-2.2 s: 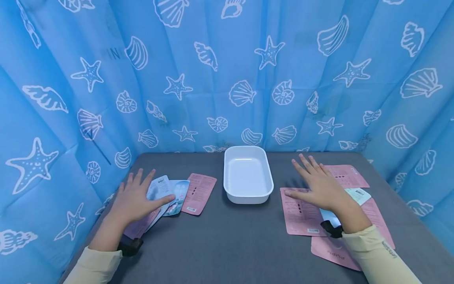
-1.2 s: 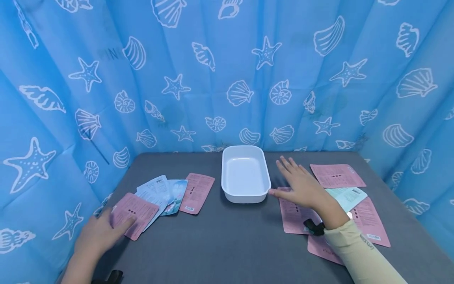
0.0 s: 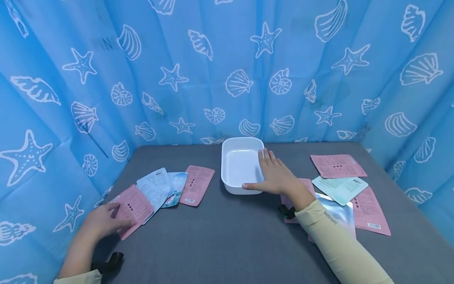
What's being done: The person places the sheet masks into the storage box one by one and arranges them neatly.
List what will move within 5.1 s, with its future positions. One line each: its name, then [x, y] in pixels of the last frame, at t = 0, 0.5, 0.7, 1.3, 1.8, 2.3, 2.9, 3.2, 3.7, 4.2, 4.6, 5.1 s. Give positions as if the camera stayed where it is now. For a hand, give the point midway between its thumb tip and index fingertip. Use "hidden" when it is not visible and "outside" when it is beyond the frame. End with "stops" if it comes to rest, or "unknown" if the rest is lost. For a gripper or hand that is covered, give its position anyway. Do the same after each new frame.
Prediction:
pink sheet mask packet: [131, 210] [130, 211] [130, 211] [132, 209] [131, 209] [141, 194] [177, 168] [200, 159] [225, 156] [227, 163] [228, 164] [229, 169]
left hand: [131, 213] [133, 213] [134, 213] [135, 212] [136, 209] [148, 193] [181, 167] [204, 159] [227, 154] [229, 160] stops

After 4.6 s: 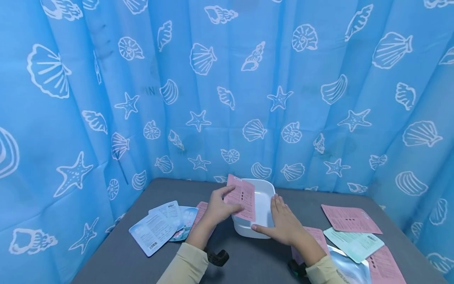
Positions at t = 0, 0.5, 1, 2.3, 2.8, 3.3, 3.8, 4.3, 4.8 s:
pink sheet mask packet: [240, 198] [240, 203] [252, 210] stops
pale blue sheet mask packet: [152, 234] [152, 234] [152, 234] [152, 234] [152, 234] [154, 230] [154, 229] [153, 225] [154, 218]
left hand: [244, 195] [243, 196] [244, 196] [148, 204] [150, 219] [151, 220] [153, 220] [149, 218] [151, 210]

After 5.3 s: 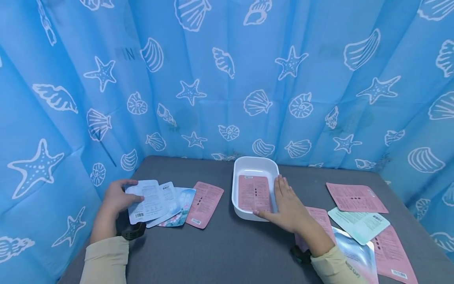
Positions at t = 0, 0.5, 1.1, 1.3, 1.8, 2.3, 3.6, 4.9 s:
pale blue sheet mask packet: [145, 201] [154, 190] [190, 184] [190, 182] [205, 180] [225, 183] [254, 191] [254, 191]
left hand: [144, 191] [152, 178] [187, 173] [187, 170] [203, 167] [223, 169] [235, 172] [176, 178]

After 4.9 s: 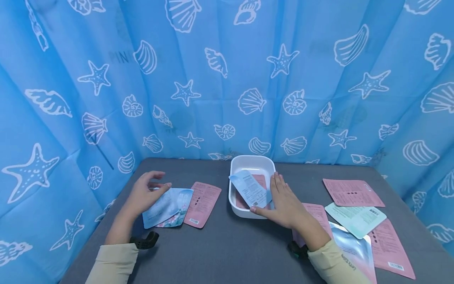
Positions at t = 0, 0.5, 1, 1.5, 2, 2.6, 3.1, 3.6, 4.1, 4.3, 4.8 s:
pale blue sheet mask packet: [160, 207] [160, 207] [157, 206] [158, 205] [159, 205] [157, 205] [157, 205] [159, 204] [165, 198] [173, 190] [201, 182]
left hand: [172, 179] [144, 191] [154, 195] [154, 197] [156, 200] [156, 201] [158, 205] [162, 199] [168, 191] [175, 182] [203, 174]

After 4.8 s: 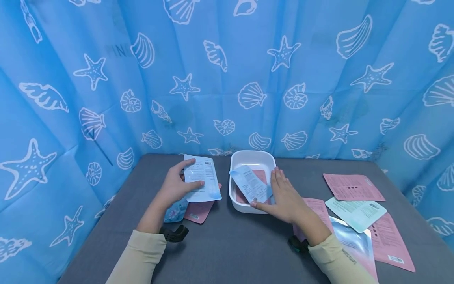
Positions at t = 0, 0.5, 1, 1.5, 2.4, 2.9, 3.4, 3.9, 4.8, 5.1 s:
pale blue sheet mask packet: [201, 178] [227, 170] [246, 179] [253, 186] stops
left hand: [203, 170] [227, 161] [244, 168] [240, 170] [205, 165] [182, 168] [170, 186] [172, 189] [174, 190] [175, 193]

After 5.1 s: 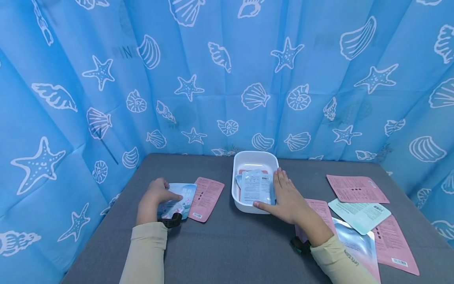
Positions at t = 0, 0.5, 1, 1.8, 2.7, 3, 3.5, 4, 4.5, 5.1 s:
blue floral sheet mask packet: [177, 201] [176, 197] [181, 191] [198, 176] [223, 180] [226, 180] [227, 179] [251, 184] [256, 187] [256, 187]
left hand: [178, 192] [179, 191] [184, 182] [199, 168] [223, 171] [224, 170] [226, 171] [232, 173] [226, 171] [208, 170]

